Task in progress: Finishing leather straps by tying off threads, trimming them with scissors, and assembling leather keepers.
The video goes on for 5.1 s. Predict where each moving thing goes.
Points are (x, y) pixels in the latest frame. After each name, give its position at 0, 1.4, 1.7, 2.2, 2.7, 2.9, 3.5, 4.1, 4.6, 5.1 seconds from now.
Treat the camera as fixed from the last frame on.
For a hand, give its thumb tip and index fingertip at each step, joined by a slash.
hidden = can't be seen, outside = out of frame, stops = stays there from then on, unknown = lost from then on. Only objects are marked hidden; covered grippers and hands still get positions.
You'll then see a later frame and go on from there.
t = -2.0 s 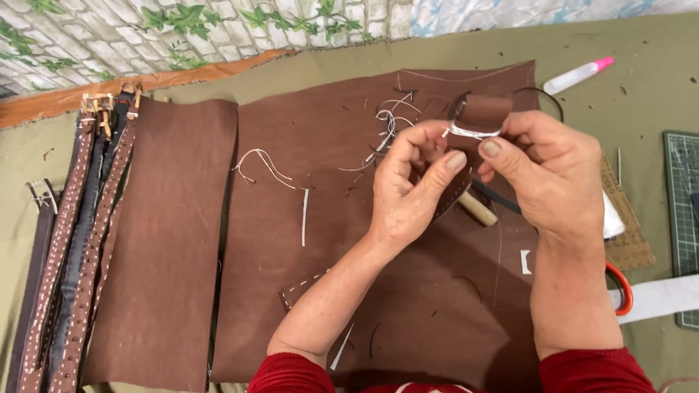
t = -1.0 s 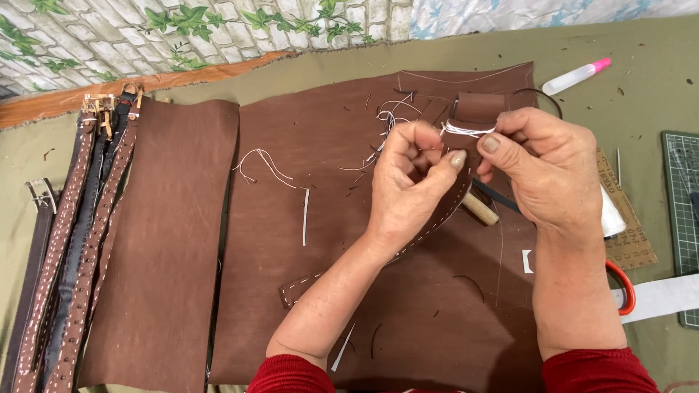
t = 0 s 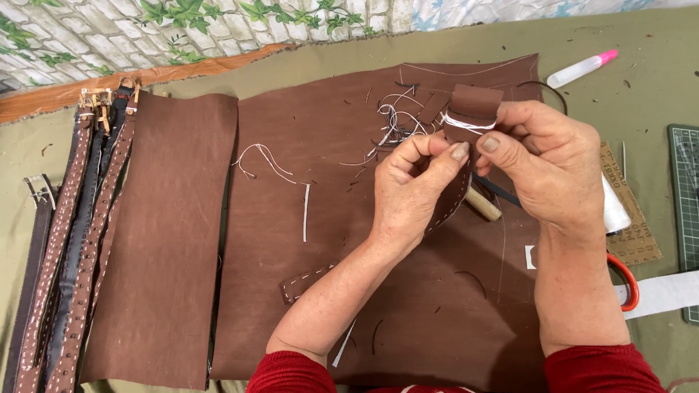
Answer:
brown leather strap with white stitching and folded end: (448, 204) (449, 223) (450, 231) (449, 231) (450, 229) (447, 227) (448, 225) (434, 216) (434, 223) (437, 221)
left hand: (460, 149)/(453, 158) (460, 149)/(443, 161) (458, 148)/(442, 157) (457, 148)/(443, 156) (454, 146)/(441, 155) (450, 145)/(435, 157) (457, 148)/(441, 159) (445, 142)/(428, 154) (451, 152)/(430, 161) (453, 151)/(433, 161)
right hand: (481, 140)/(489, 122) (487, 122)/(483, 127) (487, 125)/(484, 116) (488, 121)/(496, 114) (477, 133)/(481, 117) (481, 127)/(479, 115) (483, 118)/(484, 114) (477, 128)/(490, 110) (492, 118)/(488, 91) (496, 119)/(487, 94)

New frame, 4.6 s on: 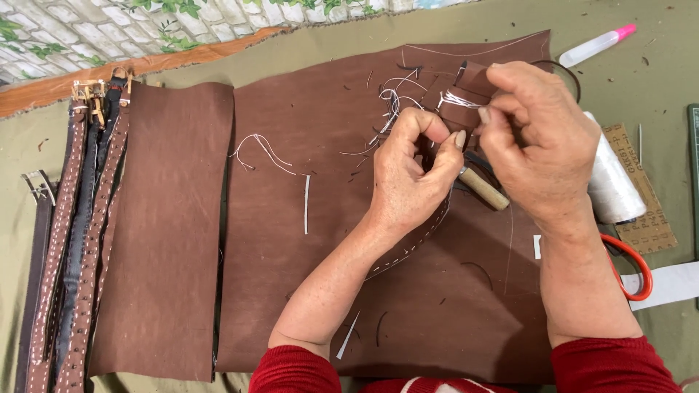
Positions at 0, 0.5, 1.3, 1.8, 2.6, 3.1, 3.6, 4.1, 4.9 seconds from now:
left hand: (457, 139)/(434, 149) (459, 138)/(437, 150) (454, 133)/(439, 143) (433, 120)/(430, 103) (425, 117)/(423, 104) (425, 122)/(427, 117) (426, 121)/(428, 117) (425, 114)/(431, 104) (417, 107)/(428, 95)
right hand: (501, 101)/(497, 72) (506, 102)/(496, 75) (466, 121)/(476, 128) (475, 119)/(480, 135) (467, 126)/(477, 144) (470, 126)/(475, 143) (469, 125)/(478, 145) (461, 125)/(477, 144) (457, 124)/(466, 138)

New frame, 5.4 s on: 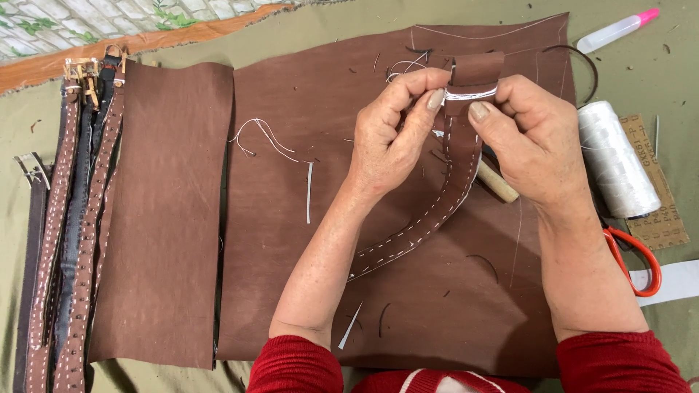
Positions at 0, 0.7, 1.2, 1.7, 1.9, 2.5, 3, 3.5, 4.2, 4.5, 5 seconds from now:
brown leather strap with white stitching and folded end: (450, 196) (450, 198) (448, 197) (446, 201) (441, 204) (453, 216) (414, 242) (373, 237) (385, 238) (383, 246) (422, 207)
left hand: (435, 99)/(446, 77) (429, 93)/(448, 82) (397, 94)/(406, 96) (510, 281)/(531, 314) (532, 354)/(548, 360) (458, 248)/(440, 202) (320, 319)/(326, 294) (298, 310)/(296, 280) (301, 335)/(295, 302) (307, 331)/(304, 307) (423, 233)/(415, 195)
right hand: (476, 109)/(488, 128) (470, 109)/(473, 118) (463, 109)/(471, 117) (475, 101)/(490, 117) (475, 99)/(488, 114) (515, 122)/(520, 118) (505, 203)/(512, 210) (461, 211)/(464, 200) (494, 192)/(499, 178) (484, 196)/(486, 183) (484, 202)/(480, 187)

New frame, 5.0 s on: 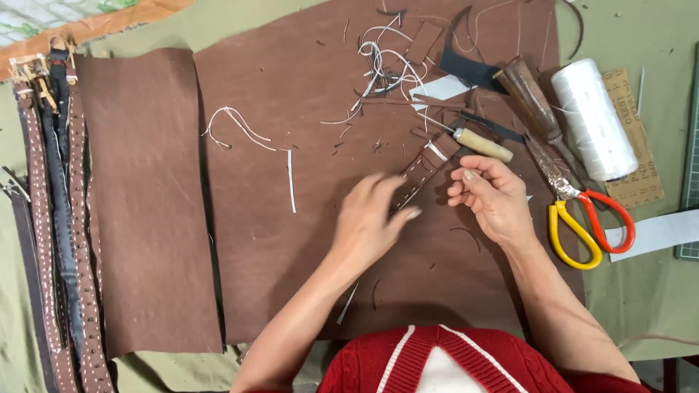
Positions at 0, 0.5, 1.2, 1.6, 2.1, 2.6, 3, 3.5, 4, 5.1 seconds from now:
brown leather strap with white stitching and folded end: (406, 188) (378, 211) (368, 182) (366, 192) (360, 202) (361, 200) (361, 203) (359, 204) (357, 206) (365, 198)
awl with light wooden handle: (465, 138) (465, 138) (465, 138) (465, 138) (463, 138) (423, 174) stops
narrow black leather strip: (494, 127) (494, 127) (494, 127) (501, 128) (479, 120) (474, 115) (470, 117) (464, 116) (472, 140) (472, 140)
thin dark leather offcut: hidden hidden hidden hidden hidden hidden hidden (460, 148) (458, 148) (388, 85)
left hand: (409, 213)/(399, 177) (416, 160)/(405, 127) (393, 138)/(380, 122) (384, 136)/(379, 126) (382, 133)/(377, 125) (382, 135)/(378, 126) (383, 135)/(378, 126) (383, 134)/(378, 127) (383, 135)/(378, 127) (395, 129)/(373, 106)
right hand: (468, 174)/(464, 159) (467, 176)/(463, 164) (468, 176)/(463, 164) (525, 137)/(520, 128) (496, 129)/(491, 115) (485, 127)/(483, 120) (482, 125)/(484, 120) (484, 124)/(487, 120) (470, 164)/(476, 152) (417, 79)/(409, 68)

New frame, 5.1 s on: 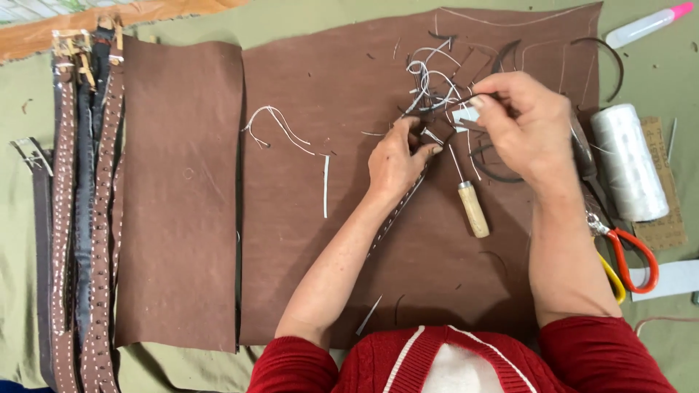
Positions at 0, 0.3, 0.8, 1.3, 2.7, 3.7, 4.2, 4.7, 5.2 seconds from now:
thin dark leather offcut: (448, 103) (451, 97) (464, 103) (458, 101) (431, 101) (432, 103) (433, 107) hidden hidden
left hand: (438, 145)/(417, 121) (429, 142)/(425, 129) (431, 140)/(429, 116) (424, 130)/(429, 116) (422, 127)/(414, 112) (427, 129)/(418, 111) (430, 130)/(421, 112) stops
right hand: (480, 101)/(474, 89) (477, 92)/(474, 85) (495, 88)/(490, 82) (489, 94)/(486, 87) (457, 108)/(451, 103) (444, 122)/(450, 101) (443, 126)/(444, 105) (524, 75)/(532, 65) (507, 113)/(511, 81)

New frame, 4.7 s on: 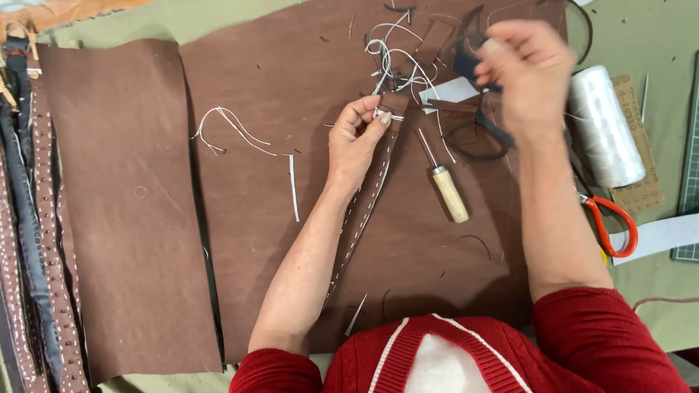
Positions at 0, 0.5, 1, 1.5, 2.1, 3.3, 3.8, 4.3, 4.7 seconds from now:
narrow black leather strip: (494, 129) (494, 129) (494, 129) (482, 127) (523, 107) (431, 70) (380, 112) (379, 128) (389, 130)
wide black leather piece: (469, 64) (473, 67) (454, 44) (450, 67) stops
left hand: (387, 117)/(380, 100) (390, 120)/(383, 103) (391, 120)/(384, 102) (391, 118)/(382, 100) (392, 118)/(386, 101) (395, 122)/(385, 103) (392, 117)/(393, 103) (369, 109)/(370, 96) (403, 126)/(404, 101)
right hand: (484, 45)/(490, 33) (471, 86)/(472, 51) (487, 54)/(495, 22) (488, 133)/(487, 122) (526, 102)/(532, 89) (444, 75)/(450, 72) (402, 115)/(397, 104) (405, 121)/(398, 107) (419, 115)/(410, 111)

